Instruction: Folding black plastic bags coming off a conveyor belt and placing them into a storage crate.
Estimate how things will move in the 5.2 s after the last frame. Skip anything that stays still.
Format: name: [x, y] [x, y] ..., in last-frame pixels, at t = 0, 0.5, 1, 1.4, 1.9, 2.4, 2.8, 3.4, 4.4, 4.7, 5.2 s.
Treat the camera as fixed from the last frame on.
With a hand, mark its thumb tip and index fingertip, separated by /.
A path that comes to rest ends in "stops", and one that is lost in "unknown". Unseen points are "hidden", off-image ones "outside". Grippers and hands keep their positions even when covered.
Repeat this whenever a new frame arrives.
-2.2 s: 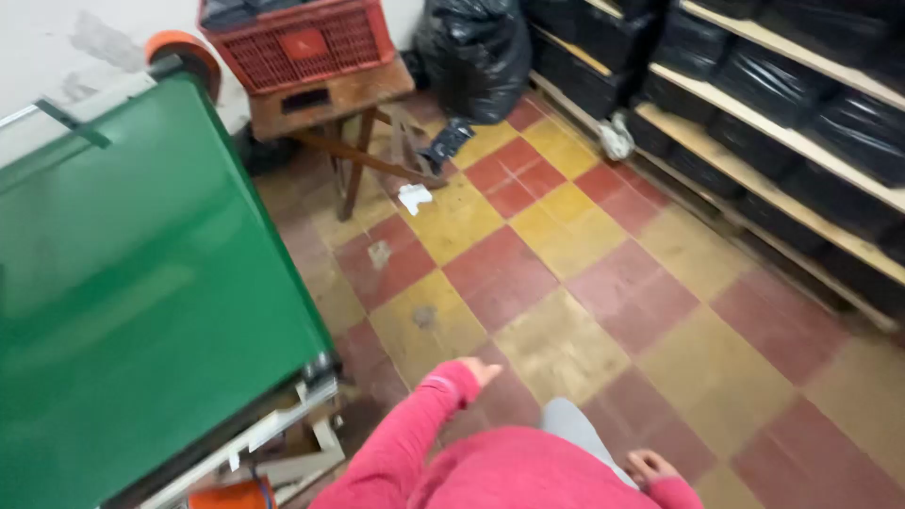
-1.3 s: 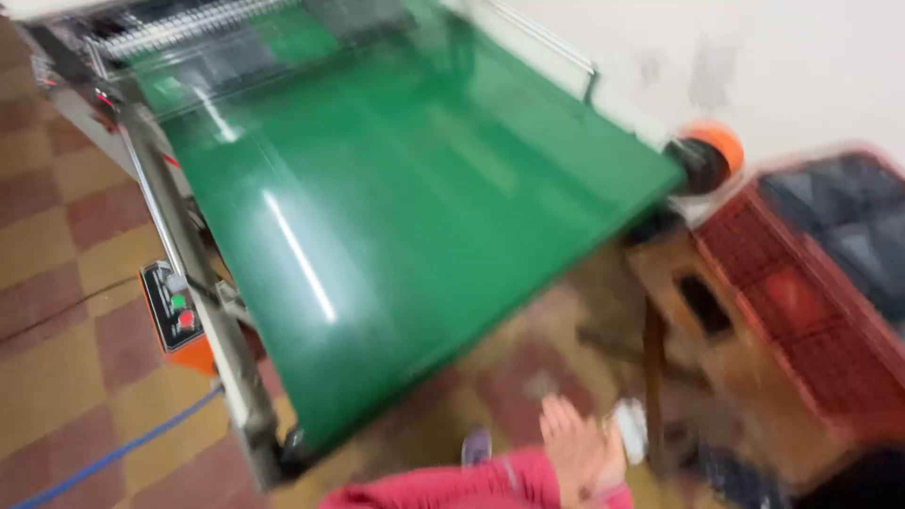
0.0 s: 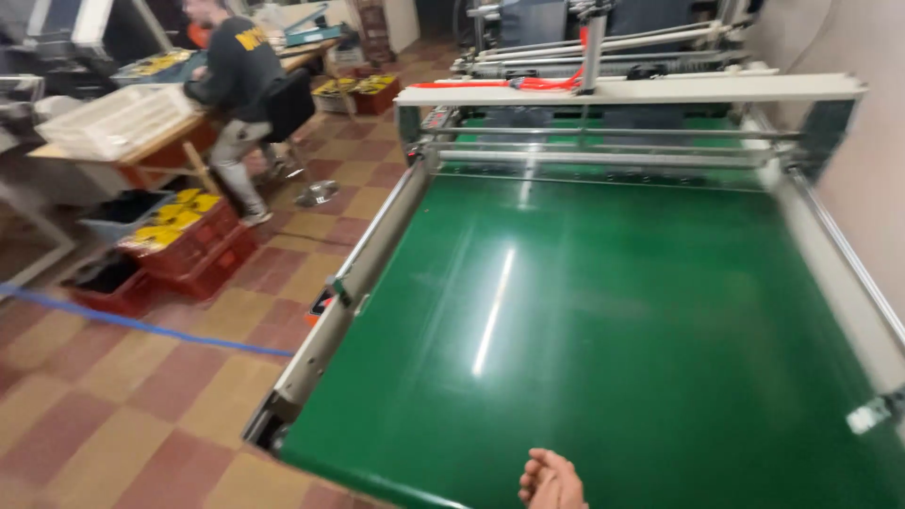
black plastic bag: [679, 158] [679, 158] [679, 158] [679, 158] [679, 158] [781, 474] [742, 451] [747, 443] outside outside outside
right hand: [551, 456]/[535, 457] [582, 502]/[575, 501] outside outside outside outside [818, 413]/[822, 406] [792, 401]/[795, 388] outside outside outside

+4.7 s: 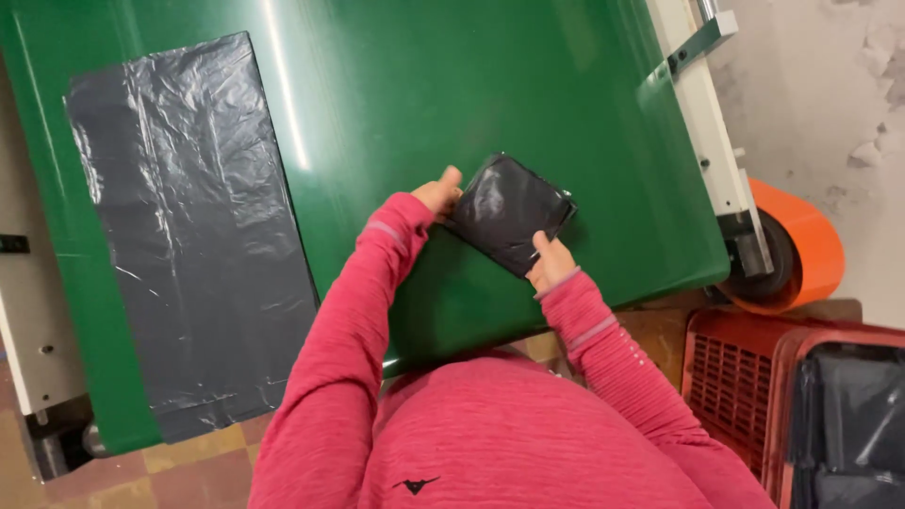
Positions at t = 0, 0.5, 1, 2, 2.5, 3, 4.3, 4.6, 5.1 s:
black plastic bag: [512, 212] [502, 246] [502, 246] [502, 246] [502, 246] [502, 246] [502, 246] [502, 246] [398, 185]
black plastic bag: [191, 233] [191, 233] [228, 229] [191, 262] [239, 238] [204, 212] [252, 244] [282, 276] [401, 177]
left hand: [466, 179]/[474, 206] [385, 303]/[374, 276] [112, 379]/[114, 361] [22, 449]/[24, 438] [50, 174]/[37, 167] outside/[99, 178] [149, 268]/[121, 265] [193, 318]/[176, 310] [377, 177]/[354, 176]
right hand: [538, 235]/[526, 242] [525, 311]/[535, 304] [264, 401]/[248, 369] [260, 386]/[258, 374] [196, 143]/[188, 114] [166, 167]/[141, 155] [267, 279]/[269, 277] [293, 310]/[314, 294] [425, 202]/[459, 181]

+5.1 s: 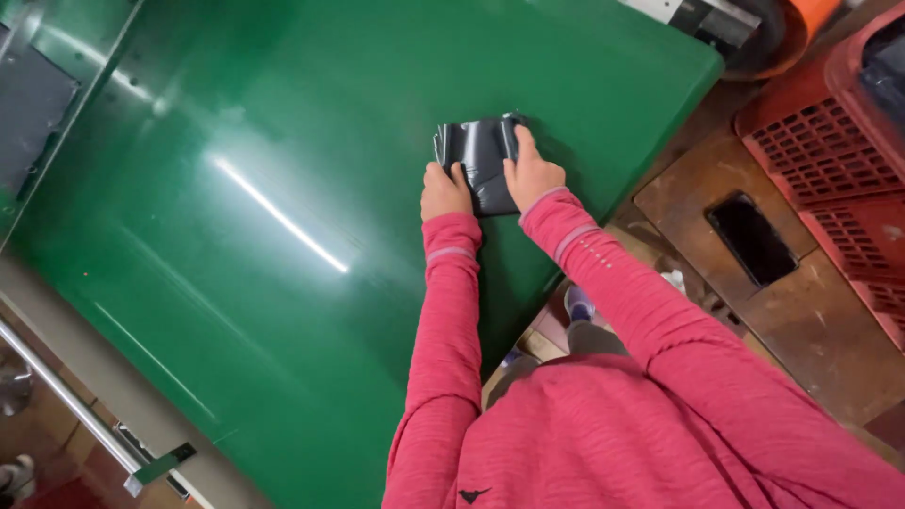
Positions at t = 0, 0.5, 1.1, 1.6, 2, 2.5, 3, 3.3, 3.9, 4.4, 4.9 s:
black plastic bag: [478, 161] [504, 231] outside outside hidden hidden hidden hidden hidden hidden hidden
black plastic bag: [481, 167] [502, 228] outside outside hidden hidden hidden hidden hidden hidden hidden
black plastic bag: hidden hidden hidden hidden [379, 136] [379, 136] [420, 189] [420, 133] [421, 114] [421, 138] [445, 160]
left hand: [458, 164]/[442, 174] [486, 204]/[463, 196] [824, 341]/[840, 323] [736, 347]/[736, 330] [601, 365]/[592, 345] [536, 315]/[515, 266] [485, 273]/[484, 251] [345, 142]/[340, 142] [354, 119]/[325, 115] [329, 195]/[360, 170] [429, 225]/[424, 226]
right hand: [507, 160]/[525, 124] [530, 212]/[542, 168] outside outside unknown

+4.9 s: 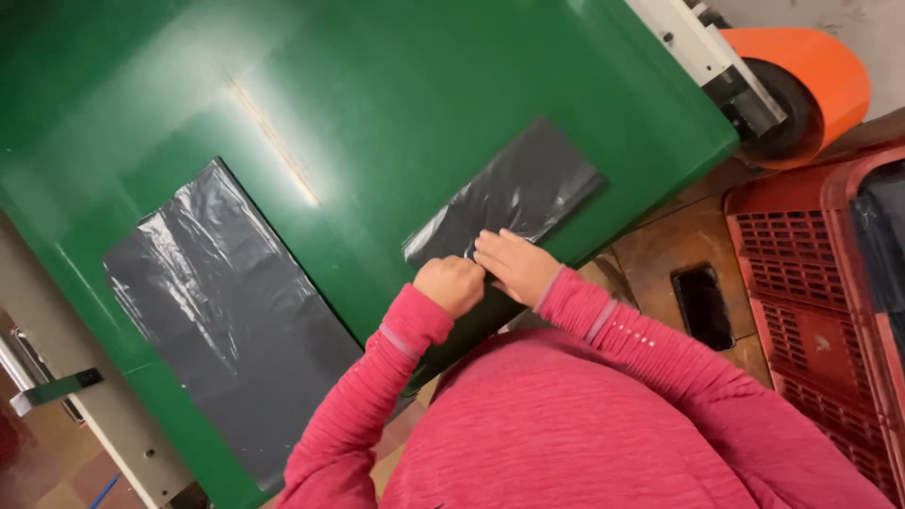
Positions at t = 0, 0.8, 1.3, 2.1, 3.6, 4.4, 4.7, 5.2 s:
black plastic bag: [506, 201] [570, 245] [547, 172] stops
black plastic bag: [233, 318] [233, 318] [233, 318] [195, 306] [49, 262] [161, 317] [186, 297] [420, 285]
left hand: [477, 272]/[470, 270] [488, 264]/[472, 245] [218, 376]/[225, 377] [242, 353]/[243, 348] [120, 270]/[178, 241] [235, 285]/[250, 290] [233, 269]/[215, 266] [409, 239]/[387, 233]
right hand: [498, 279]/[478, 252] [594, 302]/[595, 303] [391, 315]/[384, 311] [378, 330]/[385, 314] [258, 230]/[239, 222] [299, 325]/[284, 318] [311, 264]/[307, 259] [479, 245]/[510, 228]

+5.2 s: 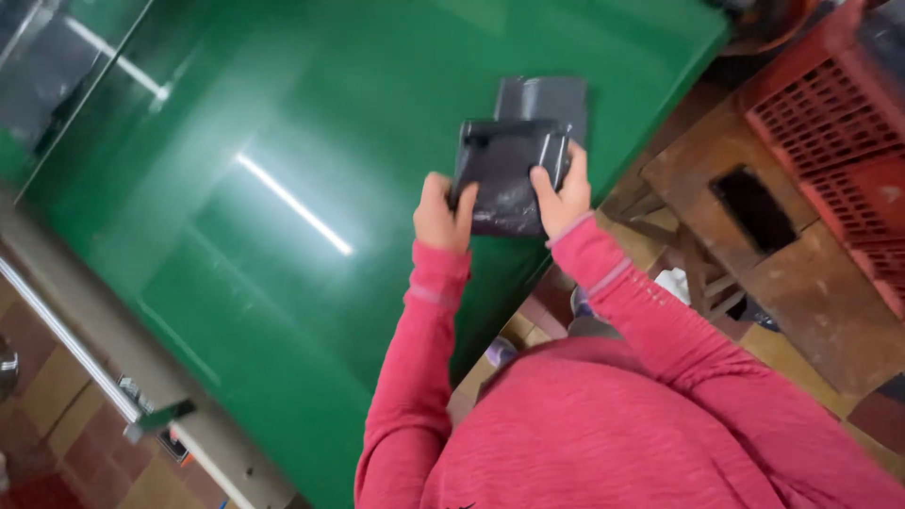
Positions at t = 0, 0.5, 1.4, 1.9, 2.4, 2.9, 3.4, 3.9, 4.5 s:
black plastic bag: [543, 102] [533, 110] outside outside hidden hidden hidden hidden hidden
black plastic bag: [509, 178] [534, 113] outside outside hidden hidden hidden hidden hidden
black plastic bag: hidden hidden hidden hidden [455, 69] [455, 69] [514, 150] [476, 84] [452, 64]
left hand: [470, 185]/[449, 189] [522, 103]/[492, 101] [828, 221]/[846, 205] [747, 253]/[748, 235] [636, 307]/[628, 286] [584, 277]/[553, 231] [606, 261]/[604, 238] [414, 119]/[405, 125] [421, 116]/[446, 101]
right hand: [533, 170]/[555, 142] [567, 97]/[591, 61] outside outside [851, 280]/[850, 261] [634, 237]/[623, 230] [750, 183]/[734, 171] [525, 17]/outside [481, 13]/[468, 3]

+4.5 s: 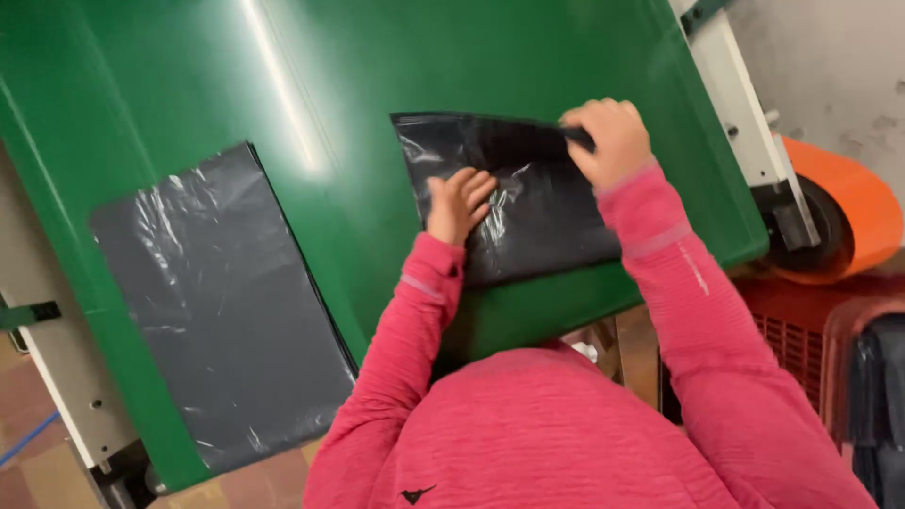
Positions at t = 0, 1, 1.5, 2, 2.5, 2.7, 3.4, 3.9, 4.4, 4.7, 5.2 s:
black plastic bag: [516, 198] [538, 262] [493, 296] [455, 288] stops
black plastic bag: [222, 308] [222, 308] [222, 308] [222, 308] [180, 360] [213, 293] [224, 259] [227, 276] [238, 299] [295, 302] [311, 338]
left hand: [446, 177]/[478, 171] [519, 235]/[511, 256] [472, 261]/[452, 246] [205, 365]/[202, 352] [89, 477]/[94, 487] [61, 363]/[93, 347] [144, 272]/[117, 252] [89, 271]/[148, 250] [215, 373]/[212, 368] [224, 299]/[247, 312] [262, 344]/[243, 343]
right hand: [572, 146]/[569, 130] [546, 301]/[543, 291] [553, 307]/[556, 296] [382, 346]/[378, 335] [294, 457]/[301, 423] [333, 311]/[316, 307] [265, 200]/[266, 175] [281, 300]/[262, 296] [245, 382]/[207, 353] [302, 358]/[297, 350] [338, 350]/[334, 338]

